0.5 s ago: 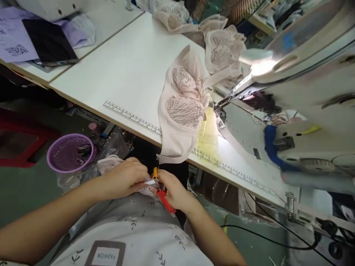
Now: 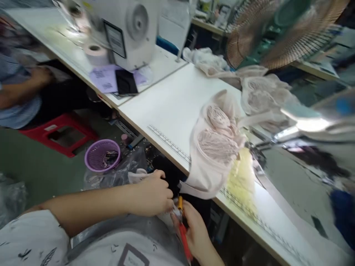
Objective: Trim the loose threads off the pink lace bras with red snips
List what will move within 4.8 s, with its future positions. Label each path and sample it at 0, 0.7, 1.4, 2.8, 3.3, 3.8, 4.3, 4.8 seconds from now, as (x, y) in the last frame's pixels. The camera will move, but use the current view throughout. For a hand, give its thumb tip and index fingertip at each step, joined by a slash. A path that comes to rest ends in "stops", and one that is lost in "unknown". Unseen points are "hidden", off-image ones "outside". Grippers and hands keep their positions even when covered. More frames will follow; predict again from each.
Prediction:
red and yellow handled snips: (181, 224) (185, 232) (216, 232) (191, 228) (191, 226) (189, 227) (185, 225) (200, 216)
pink lace bra: (147, 185) (152, 204) (172, 212) (159, 210) (157, 207) (158, 207) (156, 206) (167, 205)
left hand: (164, 202)/(161, 205) (151, 188)/(149, 189) (182, 199)/(180, 202) (176, 204)/(168, 206) (178, 203)/(169, 202) (176, 204)/(170, 203) (175, 202)/(169, 201) (173, 198)/(164, 201)
right hand: (174, 216)/(172, 210) (174, 228)/(174, 227) (192, 222)/(195, 215) (191, 251)/(186, 233) (186, 243)/(191, 236) (183, 243)/(191, 237) (172, 227)/(187, 233) (186, 214)/(188, 213)

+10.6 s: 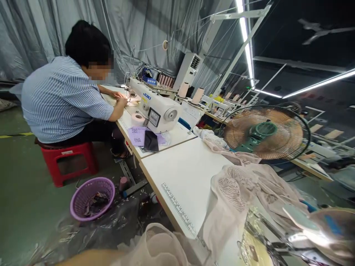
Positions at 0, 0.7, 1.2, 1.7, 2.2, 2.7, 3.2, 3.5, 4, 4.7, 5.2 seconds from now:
pink lace bra: hidden hidden (150, 255) outside outside outside outside outside outside outside outside

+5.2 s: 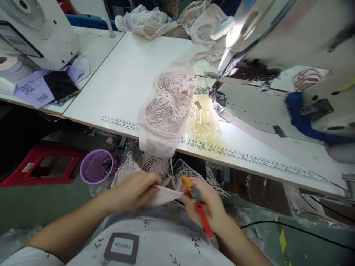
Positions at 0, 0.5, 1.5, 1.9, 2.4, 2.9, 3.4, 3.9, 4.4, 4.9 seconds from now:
red and yellow handled snips: (197, 201) (242, 201) (162, 189) (153, 200) (152, 198) (156, 199) (158, 202) (152, 197) (113, 137) (136, 151)
pink lace bra: (161, 194) (158, 182) (136, 181) (134, 186) (121, 186) (127, 187) (127, 193) (121, 193) (83, 119) (118, 130)
left hand: (154, 187)/(157, 187) (143, 175)/(142, 178) (115, 183)/(125, 184) (124, 199)/(125, 200) (101, 204)/(104, 207) (103, 190)/(105, 196) (103, 188)/(111, 181) (95, 185)/(94, 183) (59, 142)/(61, 147) (102, 159)/(108, 158)
right hand: (184, 198)/(189, 202) (220, 191)/(223, 194) (162, 188)/(172, 190) (163, 194)/(166, 200) (163, 194)/(163, 201) (161, 195)/(167, 201) (159, 199)/(166, 204) (153, 190)/(155, 189) (133, 124)/(132, 129) (148, 145)/(145, 152)

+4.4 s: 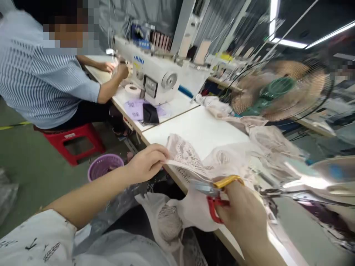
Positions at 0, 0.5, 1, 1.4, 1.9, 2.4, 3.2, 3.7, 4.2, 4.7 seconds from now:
red and yellow handled snips: (215, 194) (194, 202) (193, 206) (204, 203) (202, 208) (183, 228) (169, 247) (292, 249) (297, 258) (297, 258)
pink lace bra: (187, 159) (181, 169) (181, 170) (183, 166) (180, 169) (180, 170) (182, 173) (181, 170) (183, 168) (183, 166)
left hand: (164, 163)/(163, 166) (158, 183)/(159, 185) (162, 184)/(157, 179) (162, 184)/(162, 177) (163, 191)/(159, 183) (160, 194)/(162, 187) (163, 198)/(165, 191) (158, 188)/(157, 184) (164, 184)/(157, 183) (163, 184)/(158, 178)
right hand: (222, 189)/(220, 192) (200, 202)/(197, 206) (200, 205)/(194, 205) (203, 201)/(203, 205) (201, 206)/(203, 212) (177, 232)/(190, 238) (171, 242)/(186, 260) (290, 255)/outside (186, 192)/(183, 185) (193, 187)/(190, 184)

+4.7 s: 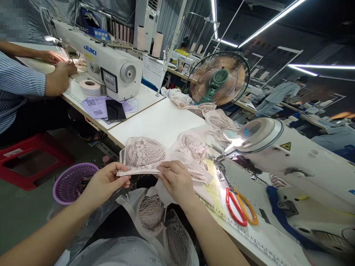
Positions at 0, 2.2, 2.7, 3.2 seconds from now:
pink lace bra: (149, 156) (92, 243) (108, 220) (134, 201)
left hand: (130, 177)/(126, 173) (100, 220)/(95, 231) (108, 196)/(107, 197) (103, 199)/(100, 197)

